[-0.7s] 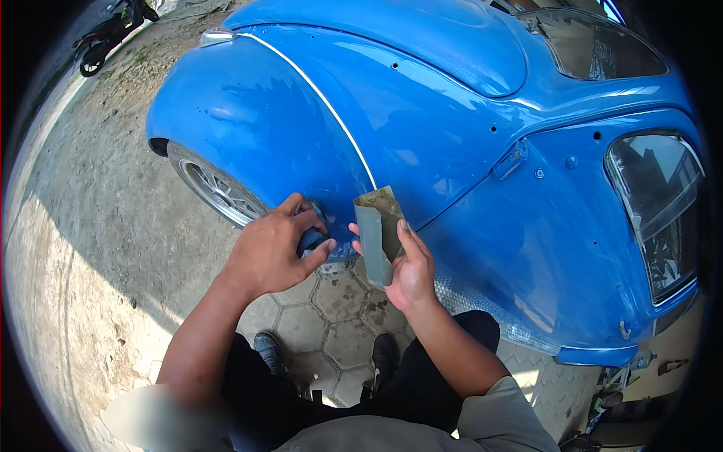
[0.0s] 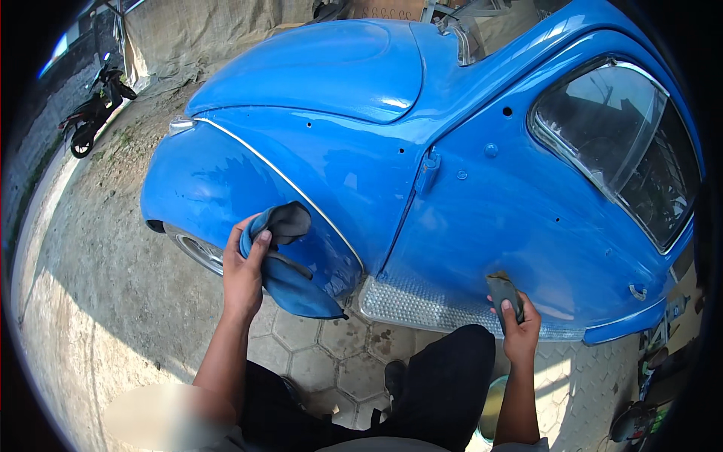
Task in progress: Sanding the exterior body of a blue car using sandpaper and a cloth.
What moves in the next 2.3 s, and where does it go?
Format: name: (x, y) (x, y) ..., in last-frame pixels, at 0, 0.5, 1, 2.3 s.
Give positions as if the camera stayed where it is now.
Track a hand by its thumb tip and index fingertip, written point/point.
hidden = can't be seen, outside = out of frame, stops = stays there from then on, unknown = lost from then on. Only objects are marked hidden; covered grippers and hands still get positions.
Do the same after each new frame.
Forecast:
blue and gray cloth: (285, 266) (267, 153) (322, 145) (324, 300)
folded gray sandpaper: (504, 298) hidden hidden (537, 350)
left hand: (265, 229)/(262, 216) (285, 128)/(255, 112) (332, 158)/(312, 118) (326, 295)/(319, 279)
right hand: (505, 301)/(501, 290) (497, 384)/(497, 382) (495, 389)/(495, 391) (535, 354)/(538, 344)

